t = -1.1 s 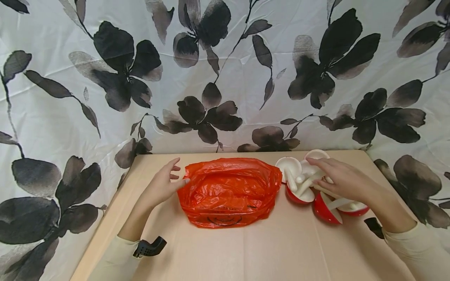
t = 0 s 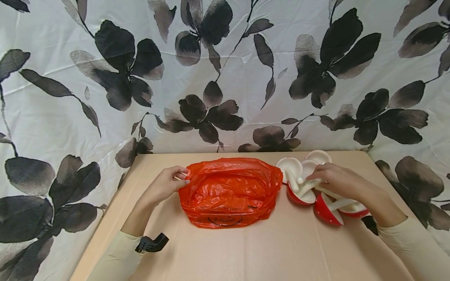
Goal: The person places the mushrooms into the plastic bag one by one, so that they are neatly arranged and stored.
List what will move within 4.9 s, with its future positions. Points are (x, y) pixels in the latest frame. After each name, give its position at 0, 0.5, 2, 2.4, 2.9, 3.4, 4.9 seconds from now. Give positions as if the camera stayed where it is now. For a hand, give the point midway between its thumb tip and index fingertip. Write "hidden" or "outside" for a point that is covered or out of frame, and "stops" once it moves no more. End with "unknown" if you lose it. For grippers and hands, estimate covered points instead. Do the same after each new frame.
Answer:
red-capped toy mushroom with white stem: (302, 193) (303, 193) (302, 196) (297, 187) (292, 179) (288, 166) (259, 165)
right hand: (313, 187) (313, 186) (311, 190) (311, 186) (307, 181) (300, 173) (273, 172)

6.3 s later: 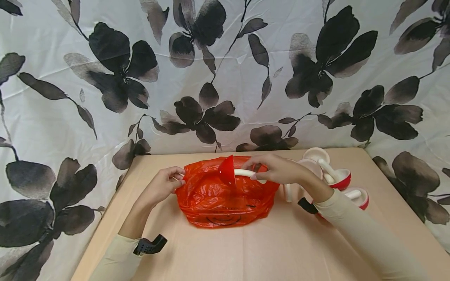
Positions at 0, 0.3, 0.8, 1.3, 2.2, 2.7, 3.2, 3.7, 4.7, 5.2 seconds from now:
red-capped toy mushroom with white stem: (232, 172) (228, 177) (219, 187) (210, 186) (202, 195) (200, 196) stops
right hand: (246, 177) (241, 182) (231, 190) (224, 191) (214, 200) (211, 202) (209, 204) (210, 197) (237, 178) (252, 170)

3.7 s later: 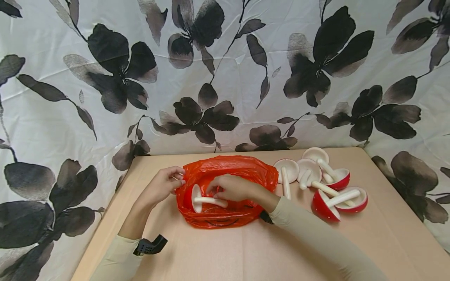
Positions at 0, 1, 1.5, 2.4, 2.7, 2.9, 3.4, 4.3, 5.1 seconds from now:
right hand: (209, 197) (236, 178) (252, 170) (277, 167) (282, 170) (284, 172) (284, 178) (281, 178) (280, 173)

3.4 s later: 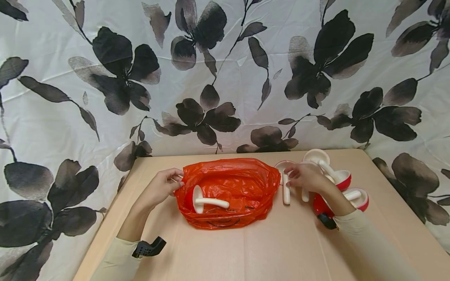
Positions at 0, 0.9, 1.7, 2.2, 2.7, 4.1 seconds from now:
red-capped toy mushroom with white stem: (285, 176) (281, 177) (280, 172) (280, 171) (280, 173) (280, 164)
right hand: (285, 179) (282, 179) (282, 174) (283, 173) (283, 175) (283, 167)

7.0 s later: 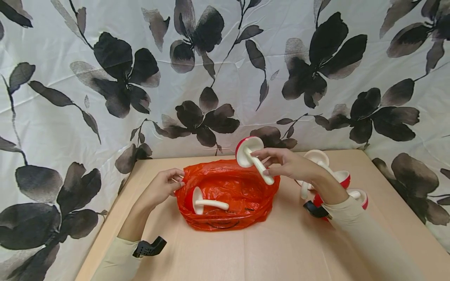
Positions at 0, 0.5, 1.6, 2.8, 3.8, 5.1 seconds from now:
red-capped toy mushroom with white stem: (252, 156) (246, 159) (232, 167) (216, 181) (212, 179) (207, 182)
right hand: (257, 165) (252, 168) (237, 175) (219, 187) (211, 186) (204, 189)

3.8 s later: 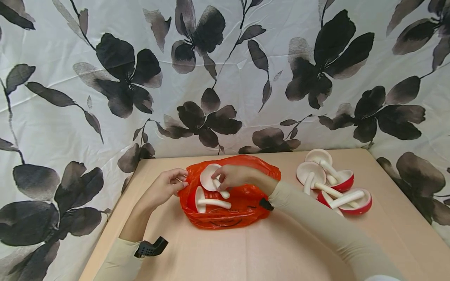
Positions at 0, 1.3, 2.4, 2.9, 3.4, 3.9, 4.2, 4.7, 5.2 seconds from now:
right hand: (213, 187) (205, 189) (205, 188) (213, 186) (225, 179) (240, 172) (250, 169) (266, 165) (281, 163)

